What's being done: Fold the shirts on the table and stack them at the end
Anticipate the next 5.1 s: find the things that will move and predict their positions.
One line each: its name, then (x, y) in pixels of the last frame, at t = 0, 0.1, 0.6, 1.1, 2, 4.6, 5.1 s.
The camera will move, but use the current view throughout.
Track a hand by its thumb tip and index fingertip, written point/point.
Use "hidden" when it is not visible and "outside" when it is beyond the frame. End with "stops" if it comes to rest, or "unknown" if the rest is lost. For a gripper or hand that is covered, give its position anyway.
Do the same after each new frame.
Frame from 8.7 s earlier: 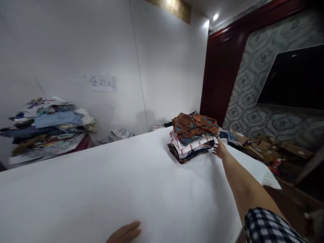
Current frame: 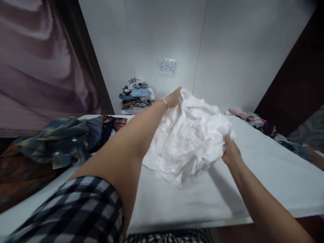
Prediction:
white checkered satin shirt: (188, 138) (184, 156) (179, 156) (178, 159) (175, 153) (171, 160) (165, 155)
left hand: (180, 98)/(181, 87) (176, 122)/(177, 112) (150, 147)/(145, 142) (146, 119)/(142, 120) (138, 150)/(142, 148) (120, 190)/(127, 189) (133, 155)/(131, 158)
right hand: (224, 134)/(224, 131) (222, 152)/(225, 147) (221, 167)/(222, 158) (229, 167)/(229, 160) unknown

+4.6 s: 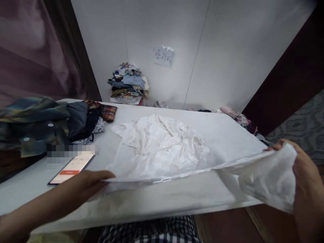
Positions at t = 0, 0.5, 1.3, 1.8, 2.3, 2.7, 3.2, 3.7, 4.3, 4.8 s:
white checkered satin shirt: (165, 152) (157, 148) (162, 147) (161, 150) (159, 150) (159, 149) (157, 148) (157, 147) (157, 152) (162, 149)
left hand: (106, 182)/(114, 180) (122, 146)/(120, 149) (115, 161)/(113, 155) (126, 157)/(126, 150) (132, 146)/(133, 147) (134, 151)/(132, 155) (140, 160)/(142, 153) (143, 164)/(145, 155) (154, 158)/(168, 166) (147, 147)/(155, 149)
right hand: (276, 144)/(279, 140) (200, 111)/(200, 109) (219, 148)/(220, 151) (208, 151)/(204, 149) (194, 141)/(192, 142) (193, 145)/(191, 147) (202, 135)/(203, 136) (214, 116)/(213, 118) (171, 188)/(168, 165) (201, 163)/(196, 153)

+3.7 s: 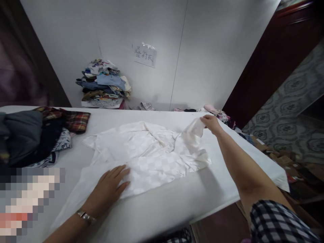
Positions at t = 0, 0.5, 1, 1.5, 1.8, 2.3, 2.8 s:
white checkered satin shirt: (144, 159) (143, 168) (149, 161) (146, 159) (146, 161) (150, 157) (152, 169)
left hand: (127, 181)/(130, 170) (140, 176)/(158, 180) (129, 165)/(141, 164) unknown
right hand: (201, 118)/(200, 120) (163, 213)/(158, 181) (192, 168)/(187, 159) (200, 164)/(196, 158) (203, 171)/(198, 162) (207, 163)/(200, 161) (200, 158)/(194, 153)

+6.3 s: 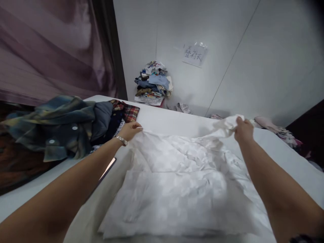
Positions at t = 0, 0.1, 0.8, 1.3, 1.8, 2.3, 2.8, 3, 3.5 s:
white checkered satin shirt: (182, 182) (186, 184) (195, 197) (198, 202) (188, 196) (180, 189) (186, 198) (188, 191) (180, 191)
left hand: (143, 128)/(141, 129) (142, 130)/(141, 131) (134, 192)/(135, 193) (133, 205)/(133, 205) (155, 175)/(154, 165) (149, 173)/(161, 167) (161, 165)/(162, 165) (157, 163)/(151, 163) (140, 175)/(143, 165)

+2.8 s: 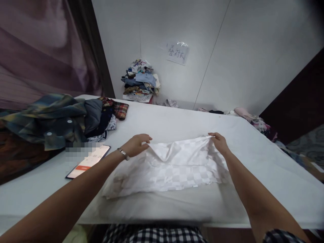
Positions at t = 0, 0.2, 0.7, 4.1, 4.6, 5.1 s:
white checkered satin shirt: (170, 167) (171, 162) (167, 166) (179, 165) (184, 166) (197, 163)
left hand: (149, 145)/(150, 146) (144, 140)/(140, 142) (132, 155)/(134, 149) unknown

